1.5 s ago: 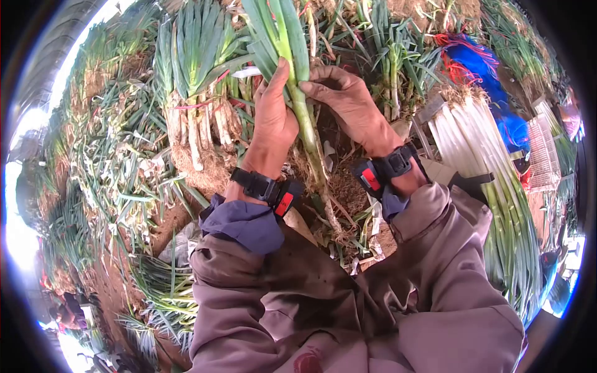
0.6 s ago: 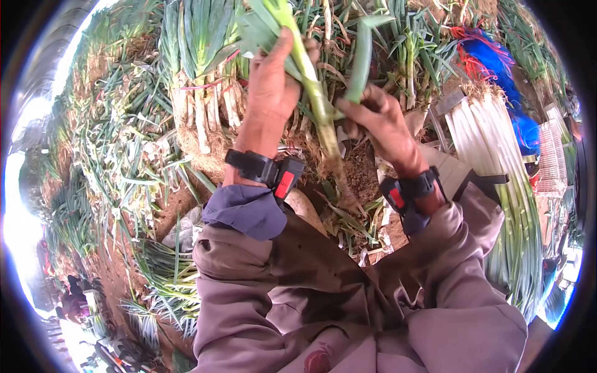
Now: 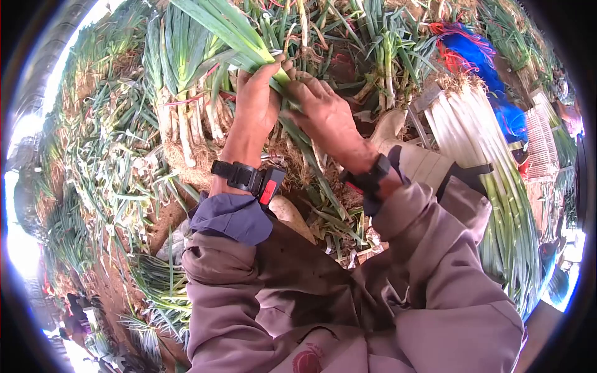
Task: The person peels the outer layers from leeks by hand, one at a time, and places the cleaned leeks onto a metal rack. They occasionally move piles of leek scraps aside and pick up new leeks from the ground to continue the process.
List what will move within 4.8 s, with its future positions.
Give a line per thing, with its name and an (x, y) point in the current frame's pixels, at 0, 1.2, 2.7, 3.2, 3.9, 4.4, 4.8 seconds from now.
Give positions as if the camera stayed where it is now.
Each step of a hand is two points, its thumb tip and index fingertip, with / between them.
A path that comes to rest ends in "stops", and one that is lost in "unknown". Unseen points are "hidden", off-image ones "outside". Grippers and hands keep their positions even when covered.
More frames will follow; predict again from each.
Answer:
leek with long white stalk: (283, 82) (219, 85) (206, 102) (213, 119) (191, 106) (201, 96) (331, 67)
left hand: (278, 62)/(278, 49) (190, 55)/(193, 52) (165, 86)/(175, 83) (179, 102)/(188, 102) (142, 101)/(158, 102) (168, 75)/(175, 85) (271, 49)/(297, 51)
right hand: (290, 112)/(292, 86) (324, 171)/(330, 158) (304, 165)/(312, 147) (314, 214)/(316, 206) (405, 162)/(398, 168) (299, 158)/(304, 147) (297, 56)/(286, 57)

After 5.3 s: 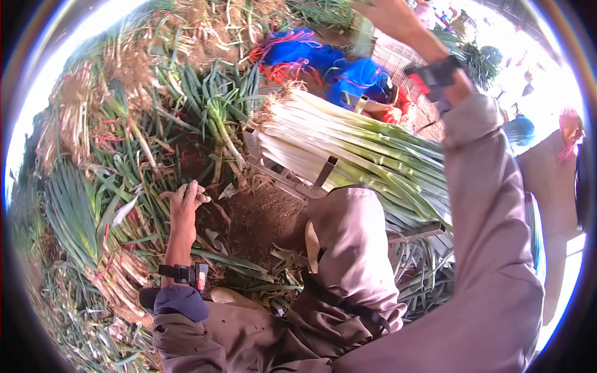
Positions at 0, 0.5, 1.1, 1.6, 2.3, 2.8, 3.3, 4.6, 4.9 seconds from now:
leek with long white stalk: (364, 28) (372, 122) (360, 116) (336, 124) hidden hidden hidden hidden hidden
leek with curved white stalk: hidden hidden hidden hidden hidden (167, 220) (159, 232) (115, 262) (116, 254)
left hand: (194, 182)/(201, 190) (272, 133)/(268, 131) (315, 113)/(315, 108) (232, 133)/(234, 128) (108, 245)/(122, 233) (98, 261)/(108, 248) (110, 239)/(115, 237) (82, 254)/(82, 246) (89, 247)/(85, 242)
right hand: (360, 7)/(375, 8) (380, 130)/(384, 126) (371, 133)/(374, 128) (379, 125)/(367, 116) (146, 232)/(137, 223) (184, 244)/(191, 241) (183, 255)/(190, 260) (183, 285)/(186, 279) (210, 262)/(206, 251)

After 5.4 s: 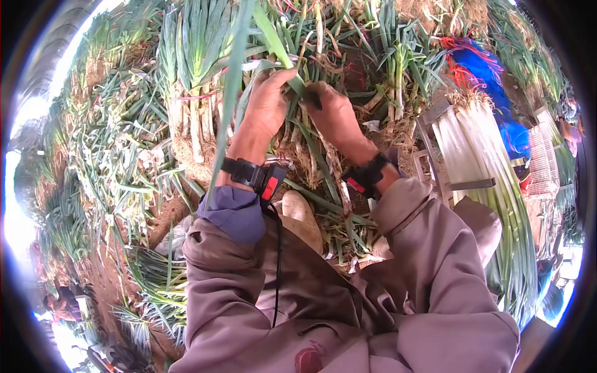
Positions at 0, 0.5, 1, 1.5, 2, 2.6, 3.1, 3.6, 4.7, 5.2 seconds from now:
leek with curved white stalk: (297, 86) (300, 99) (264, 95) (273, 86) (293, 98) (278, 98) (286, 101) (278, 101) (287, 96) (273, 94)
left hand: (292, 71)/(288, 61) (288, 56)/(294, 51) (241, 57)/(243, 51) (239, 48)/(257, 42) (273, 55)/(283, 54) (249, 49)/(251, 42) (242, 47)/(261, 45) (242, 43)/(262, 38) (266, 56)/(253, 43) (247, 48)/(239, 44)
right hand: (302, 101)/(309, 89) (301, 93)/(304, 87) (330, 108)/(329, 107) (343, 141)/(340, 137) (300, 106)/(303, 101) (331, 121)/(335, 122) (305, 112)/(301, 98) (312, 114)/(319, 114) (297, 105)/(300, 93) (318, 110)/(317, 110)

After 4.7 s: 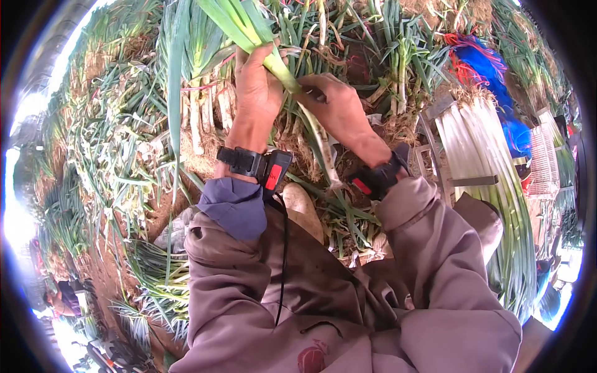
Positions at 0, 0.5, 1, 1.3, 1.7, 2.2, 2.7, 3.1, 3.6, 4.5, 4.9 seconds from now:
leek with curved white stalk: (291, 86) (277, 83) (256, 81) (250, 84) (251, 89) (258, 97) (280, 85) (307, 90) (323, 100) (282, 85) (237, 83)
long green outer leek leaf: hidden hidden hidden hidden hidden hidden hidden (302, 32) (350, 40) (385, 126) (367, 168)
left hand: (271, 44)/(257, 32) (250, 37)/(242, 32) (223, 40)/(218, 39) (210, 46)/(210, 43) (193, 65)/(201, 61) (200, 74)/(213, 72) (244, 45)/(264, 45) (285, 45)/(301, 43) (309, 46)/(317, 49) (248, 37)/(259, 39) (188, 45)/(193, 42)
right hand: (302, 95)/(304, 83) (324, 100)/(322, 100) (353, 195)/(354, 188) (348, 174)/(350, 162) (337, 159)/(331, 158) (383, 218)/(388, 217) (369, 163)/(368, 147) (305, 72)/(306, 65) (333, 82)/(335, 79) (349, 160)/(348, 155) (360, 210)/(359, 203)

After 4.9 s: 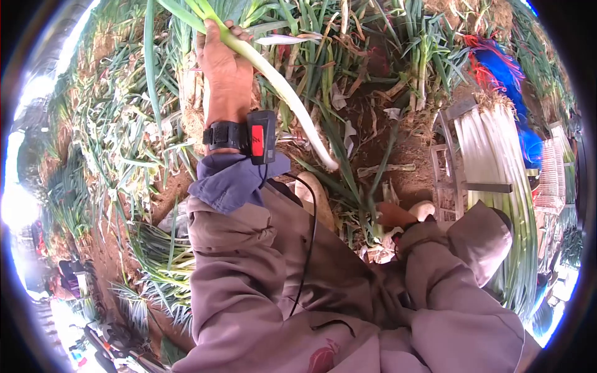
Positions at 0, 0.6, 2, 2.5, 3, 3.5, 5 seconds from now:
leek with curved white stalk: (259, 63) (302, 66) (278, 68) (317, 76) (263, 66) (308, 68) (545, 90)
long green outer leek leaf: (383, 163) (402, 153) stops
left hand: (208, 20)/(214, 17) (259, 16)/(271, 20) (247, 7)/(247, 7) (297, 16)/(295, 14) (246, 11)/(242, 6) (288, 21)/(278, 16) (401, 71)/(401, 76)
right hand: (374, 206)/(373, 198) (326, 110)/(334, 100) (374, 195)/(379, 190) (330, 90)/(331, 73) (370, 213)/(371, 209) (330, 95)/(332, 88) (537, 79)/(531, 75)

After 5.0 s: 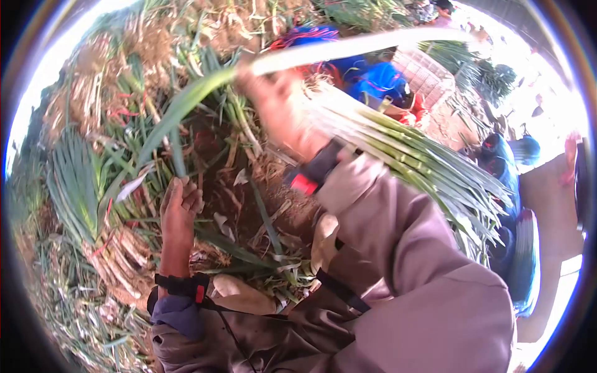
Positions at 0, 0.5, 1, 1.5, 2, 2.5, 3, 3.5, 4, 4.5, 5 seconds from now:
leek with curved white stalk: (266, 65) (430, 89) (398, 119) (391, 114) (386, 114) (390, 116) (390, 118) (389, 119) (394, 120) (394, 117) hidden
left hand: (176, 183)/(185, 180) (255, 152)/(255, 155) (356, 100)/(353, 96) (355, 105)/(353, 101) (356, 102)/(355, 92) (355, 102)/(355, 91) (354, 103)/(352, 100) (353, 102)/(351, 99) (351, 105)/(351, 99) (341, 93)/(341, 86) (175, 139)/(184, 129)
right hand: (245, 73)/(240, 75) (442, 92)/(442, 91) (418, 134)/(418, 131) (417, 128)/(415, 123) (400, 125)/(398, 122) (413, 129)/(415, 126) (412, 131)/(415, 131) (409, 128)/(413, 129) (445, 154)/(448, 159) (449, 149)/(447, 147) (365, 127)/(354, 114)

